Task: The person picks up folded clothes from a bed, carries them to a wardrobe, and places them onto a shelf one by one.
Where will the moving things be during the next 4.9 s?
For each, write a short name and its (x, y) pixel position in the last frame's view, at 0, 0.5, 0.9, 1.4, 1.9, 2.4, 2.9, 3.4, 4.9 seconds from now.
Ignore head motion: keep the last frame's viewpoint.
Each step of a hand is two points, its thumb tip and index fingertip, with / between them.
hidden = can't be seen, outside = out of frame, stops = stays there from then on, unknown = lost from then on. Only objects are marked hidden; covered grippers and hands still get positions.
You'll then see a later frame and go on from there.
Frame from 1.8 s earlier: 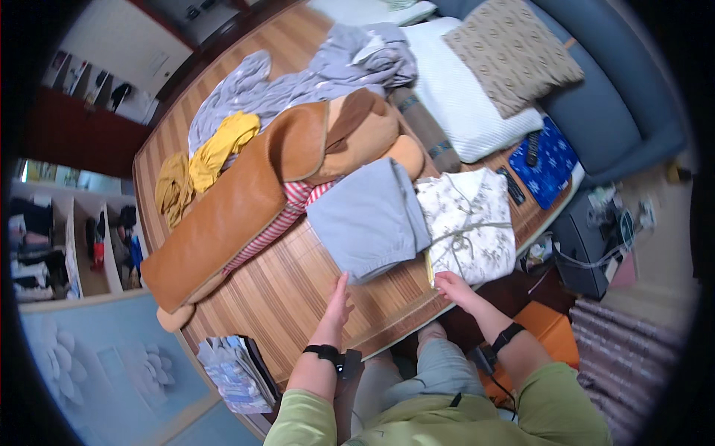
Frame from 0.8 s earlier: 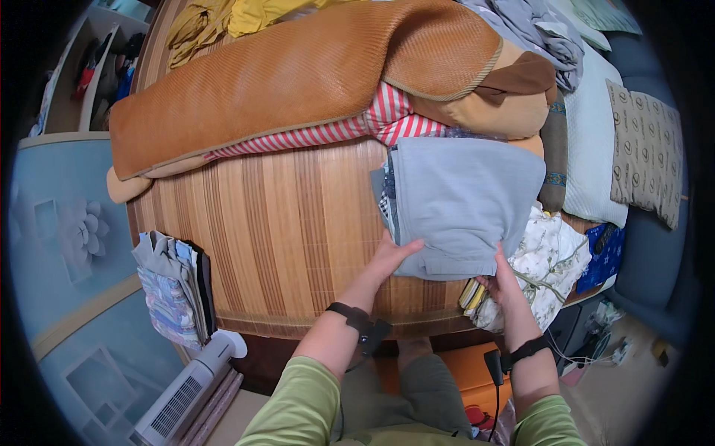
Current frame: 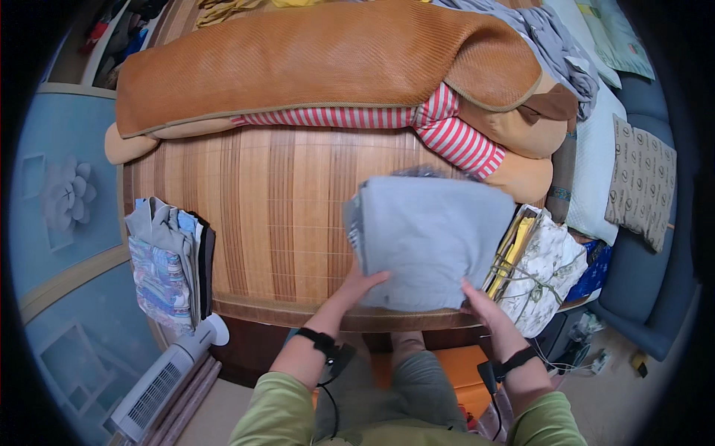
stack of folded clothes topped with gray pants: (430, 240) (346, 276) (347, 272) (348, 275) (324, 314) (191, 418) (101, 378) (75, 339) (49, 101)
left hand: (386, 275)/(377, 255) (296, 303)/(295, 286) (308, 284)/(299, 269) (312, 288)/(307, 273) (302, 337)/(305, 318) (196, 433)/(204, 402) (114, 398)/(123, 383) (84, 359)/(91, 349) (43, 114)/(50, 116)
right hand: (462, 280)/(458, 285) (383, 302)/(388, 277) (383, 282)/(389, 271) (391, 276)/(392, 275) (371, 309)/(376, 291) (229, 432)/(244, 382) (97, 372)/(114, 356) (71, 326)/(85, 319) (49, 99)/(61, 99)

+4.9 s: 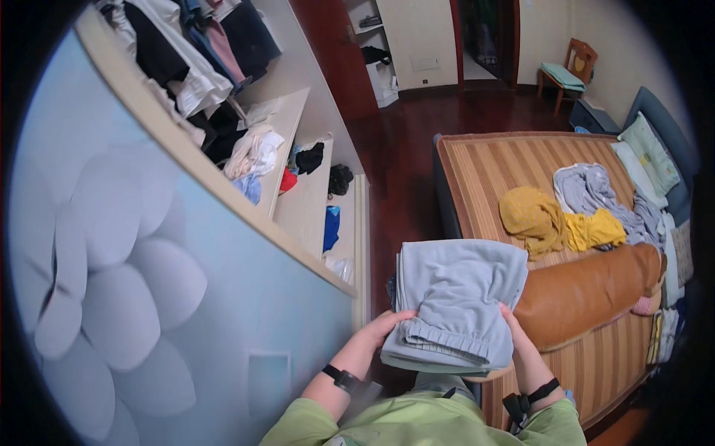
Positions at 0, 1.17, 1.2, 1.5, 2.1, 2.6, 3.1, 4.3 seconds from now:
stack of folded clothes topped with gray pants: (456, 303) (331, 167) (332, 170) (335, 186) (319, 217) (311, 223) (306, 239) (317, 179)
red shorts with white stripes: (288, 181) (288, 181) (288, 181) (288, 181) (288, 181) (288, 181) (285, 187) (349, 151)
left hand: (412, 313)/(417, 321) (311, 182)/(317, 182) (312, 184)/(317, 184) (316, 202)/(321, 205) (323, 226)/(321, 234) (319, 245)/(316, 250) (320, 256)/(317, 260) (351, 166)/(341, 160)
right hand: (502, 307)/(485, 311) (327, 148)/(332, 162) (324, 149)/(330, 163) (306, 165)/(316, 177) (307, 192)/(313, 202) (304, 195)/(300, 199) (298, 192)/(293, 185) (352, 141)/(345, 145)

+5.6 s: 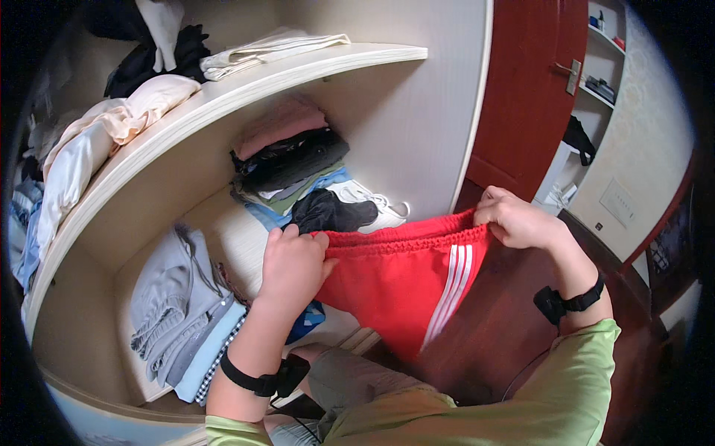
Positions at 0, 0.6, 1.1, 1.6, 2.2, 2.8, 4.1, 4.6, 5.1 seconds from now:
red shorts with white stripes: (402, 279) (424, 289) (404, 272) (407, 285) (415, 282) (397, 285) (363, 285) (380, 267) (384, 333)
left hand: (336, 263)/(319, 253) (347, 251)/(353, 239) (324, 251)/(320, 233) (327, 246)/(335, 233) (334, 247)/(340, 235) (320, 260)/(324, 248) (322, 264)/(336, 247) (369, 343)/(367, 307) (353, 318)/(349, 301)
right hand: (495, 228)/(485, 228) (497, 238)/(494, 235) (480, 243)/(489, 239) (504, 235)/(510, 222) (494, 253)/(473, 225) (469, 240)/(471, 239) (393, 294)/(381, 278) (399, 230)/(380, 215) (427, 290)/(421, 276)

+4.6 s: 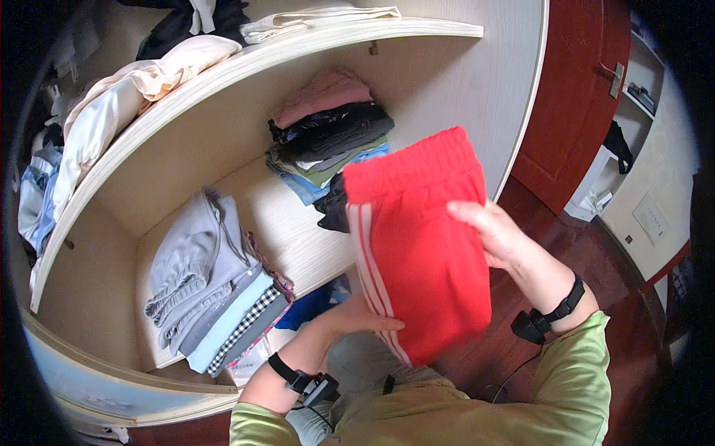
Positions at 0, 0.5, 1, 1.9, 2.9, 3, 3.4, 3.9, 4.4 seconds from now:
stack of folded clothes topped with gray pants: (212, 281) (212, 281) (212, 281) (212, 281) (212, 281) (212, 281) (214, 292) (225, 255) (258, 190)
red shorts with white stripes: (422, 245) (416, 315) (420, 299) (391, 199) stops
left hand: (400, 324)/(401, 287) (387, 297)/(384, 278) (392, 317)/(389, 276) (363, 210)/(355, 185) (203, 284)/(182, 253) (175, 293)/(155, 271) (185, 353)/(199, 345) (199, 309)/(200, 298) (225, 217)/(214, 210)
right hand: (450, 207)/(429, 191) (466, 275)/(460, 261) (457, 309)/(441, 278) (423, 179)/(412, 162) (322, 258)/(315, 208) (307, 267)/(303, 216) (267, 312)/(278, 272) (274, 268)/(275, 263) (294, 192)/(304, 192)

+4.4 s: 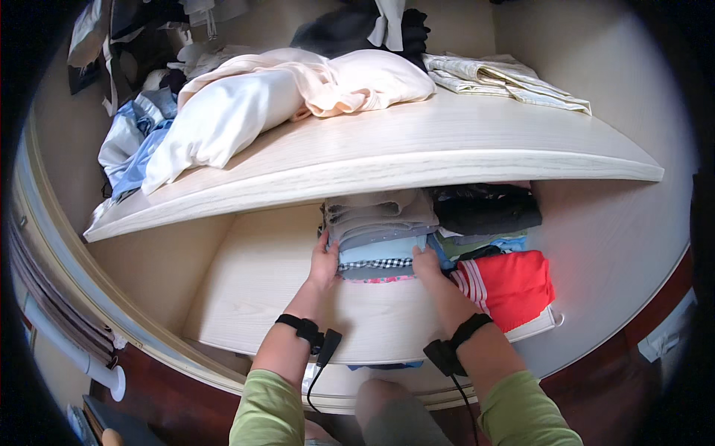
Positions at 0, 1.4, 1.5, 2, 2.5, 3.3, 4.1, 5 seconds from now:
left hand: (334, 243)/(324, 230) (326, 375)/(313, 353) (329, 377)/(318, 357) outside unknown
right hand: (410, 246)/(418, 247) (369, 380)/(358, 352) (374, 379)/(361, 355) (380, 368)/(361, 345) outside (75, 368)/(81, 371) (50, 347)/(53, 350) unknown

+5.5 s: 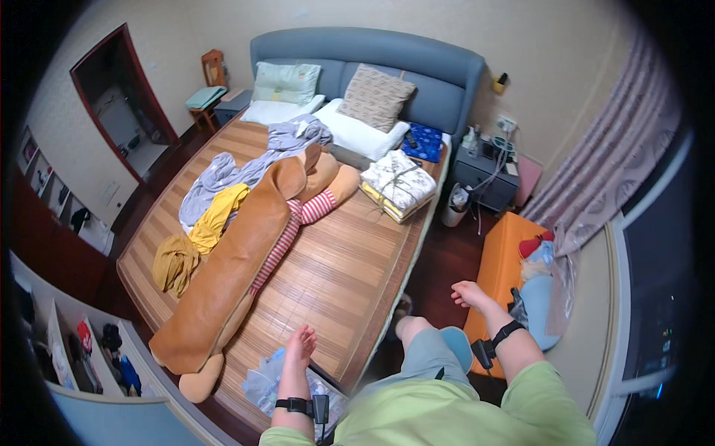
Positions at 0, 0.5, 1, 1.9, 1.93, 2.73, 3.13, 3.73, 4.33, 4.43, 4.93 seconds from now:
stack of folded clothes topped with white floral garment: (398, 184) (398, 184) (398, 184) (401, 190) (401, 190) (402, 193) (405, 223) (418, 336) (387, 424) (373, 443) outside
left hand: (302, 327)/(306, 326) (347, 255)/(349, 259) (381, 200)/(376, 212) (387, 198)/(382, 212) (387, 199)/(383, 212) (400, 204)/(399, 215) (412, 245)/(410, 252) (443, 361)/(435, 361) outside/(416, 436) outside outside
right hand: (454, 286)/(452, 289) (458, 211)/(457, 215) (439, 183)/(443, 183) (417, 184)/(416, 186) (417, 183)/(415, 186) (413, 181)/(413, 189) (409, 198)/(400, 204) (397, 300)/(396, 307) (353, 398)/(345, 395) (341, 420)/(331, 414) outside

